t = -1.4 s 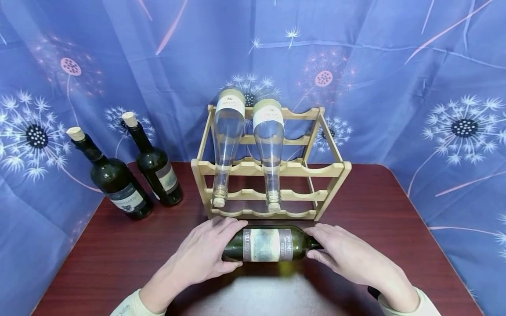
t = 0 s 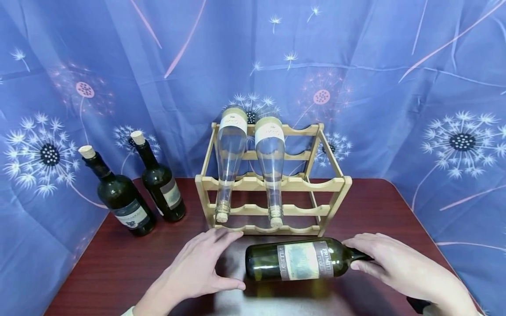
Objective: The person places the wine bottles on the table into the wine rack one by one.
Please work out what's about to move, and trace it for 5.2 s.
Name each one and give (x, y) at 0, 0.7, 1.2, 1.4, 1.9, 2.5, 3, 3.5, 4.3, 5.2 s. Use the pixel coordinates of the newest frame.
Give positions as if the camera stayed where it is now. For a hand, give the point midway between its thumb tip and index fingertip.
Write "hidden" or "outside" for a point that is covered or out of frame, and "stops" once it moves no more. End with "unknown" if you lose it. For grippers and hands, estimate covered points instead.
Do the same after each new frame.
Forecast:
dark green wine bottle with blue-cream label: (315, 261) (337, 257) (353, 255) (361, 255) (371, 250) (375, 232) (369, 205) (362, 180) (356, 167) (331, 148)
left hand: (246, 259) (242, 257) (237, 257) (235, 256) (230, 258) (227, 260) (230, 262) (233, 263) (240, 263) (239, 263)
right hand: (346, 258) (372, 259) (390, 256) (398, 257) (412, 256) (416, 245) (411, 230) (398, 218) (385, 208) (355, 183)

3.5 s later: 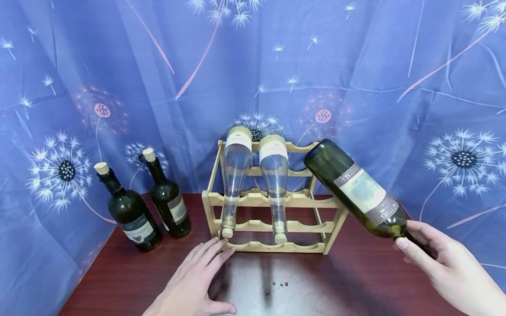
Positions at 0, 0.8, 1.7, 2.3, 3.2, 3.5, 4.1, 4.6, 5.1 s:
dark green wine bottle with blue-cream label: (364, 195) (357, 181) (332, 163) (325, 160) (314, 161) stops
right hand: (402, 233) (387, 222) (356, 197) (343, 187) (332, 184) (331, 183) (325, 188) (324, 187) (317, 191)

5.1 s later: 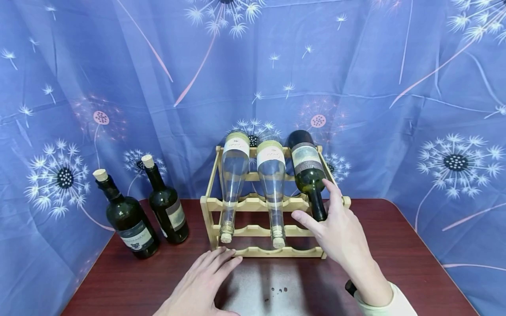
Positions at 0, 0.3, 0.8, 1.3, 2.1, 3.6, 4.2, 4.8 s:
left hand: (243, 284) (243, 284) (243, 284) (243, 284) (243, 283) (234, 276) (218, 254) (192, 232)
right hand: (314, 195) (314, 196) (320, 200) (329, 208) (339, 234) (319, 262) (312, 271) (308, 277)

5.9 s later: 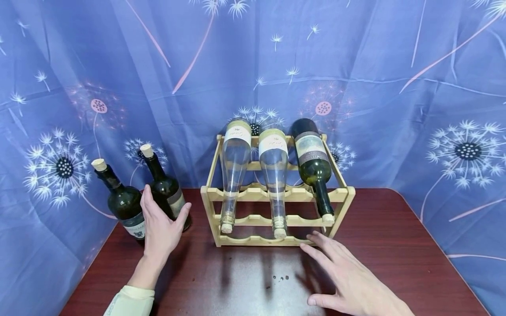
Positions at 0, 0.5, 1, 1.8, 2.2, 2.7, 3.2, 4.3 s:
dark green wine bottle with blue-cream label: (166, 194) (166, 194) (168, 194) (169, 199) (165, 203) (163, 213) (165, 224) (175, 244)
left hand: (170, 196) (167, 190) (169, 192) (171, 197) (167, 202) (163, 211) (166, 222) (175, 242)

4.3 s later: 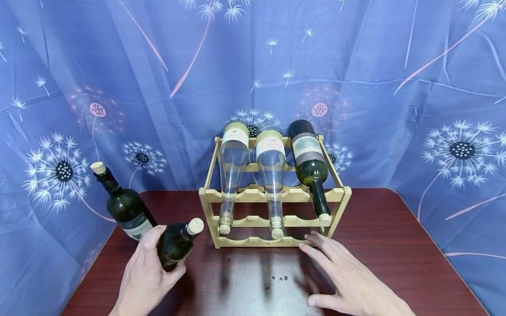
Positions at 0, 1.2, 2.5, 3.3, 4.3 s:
dark green wine bottle with blue-cream label: (174, 245) (192, 256) (211, 260) (231, 266) (246, 274)
left hand: (173, 243) (198, 256) (223, 259) (246, 267) (262, 273)
right hand: (308, 270) (309, 271) (303, 269) (282, 274) (279, 274)

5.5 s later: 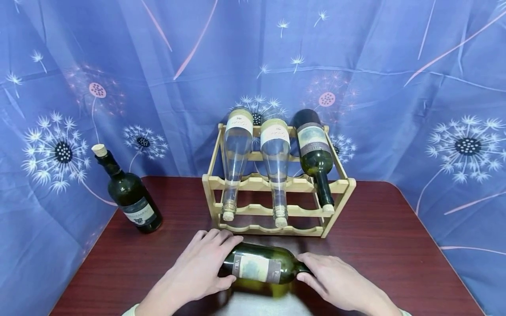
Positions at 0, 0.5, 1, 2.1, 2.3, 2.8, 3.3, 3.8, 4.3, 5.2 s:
dark green wine bottle with blue-cream label: (265, 266) (268, 264) (271, 260) (270, 251) (269, 249) (265, 245) (260, 241) (251, 237) (244, 234) (237, 221)
left hand: (242, 258) (226, 247) (213, 237) (204, 232) stops
right hand: (299, 268) (303, 272) (307, 278) (302, 282) (301, 282) (295, 281) (283, 283) (268, 285) (254, 280) (237, 262)

